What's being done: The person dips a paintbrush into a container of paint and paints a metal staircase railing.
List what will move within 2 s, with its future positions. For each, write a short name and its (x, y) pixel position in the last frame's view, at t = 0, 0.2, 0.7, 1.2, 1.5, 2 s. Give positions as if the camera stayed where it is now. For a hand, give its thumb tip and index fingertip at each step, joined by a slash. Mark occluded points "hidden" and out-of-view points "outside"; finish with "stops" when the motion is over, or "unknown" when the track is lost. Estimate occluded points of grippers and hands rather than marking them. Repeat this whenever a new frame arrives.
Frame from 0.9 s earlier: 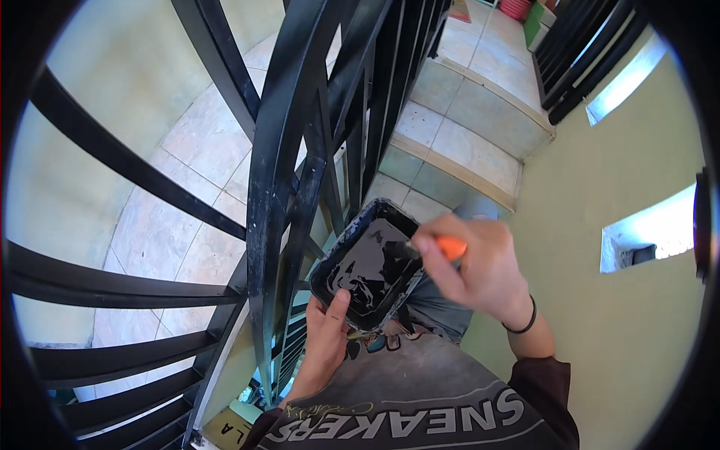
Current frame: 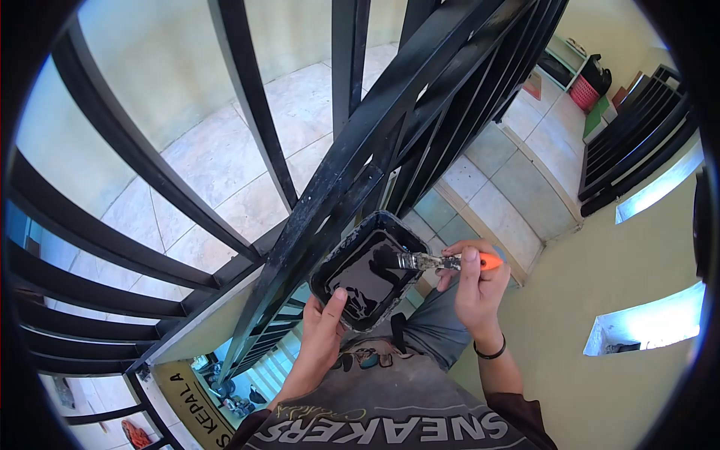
black plastic paint container: (369, 271) (363, 275) (355, 279) (356, 275) (362, 267) (371, 260)
paintbrush with orange handle: (441, 262) (436, 260) (429, 266) (436, 264) (443, 241) (523, 25)
left hand: (339, 289)/(343, 275) (333, 295)/(337, 281) (324, 299)/(330, 286) (324, 295)/(332, 283) (328, 287)/(335, 274) (339, 284)/(345, 272)
right hand: (465, 246)/(447, 252) (471, 241)/(450, 249) (462, 246)/(441, 257) (470, 248)/(450, 252) (497, 216)/(465, 225) (548, 40)/(535, 16)

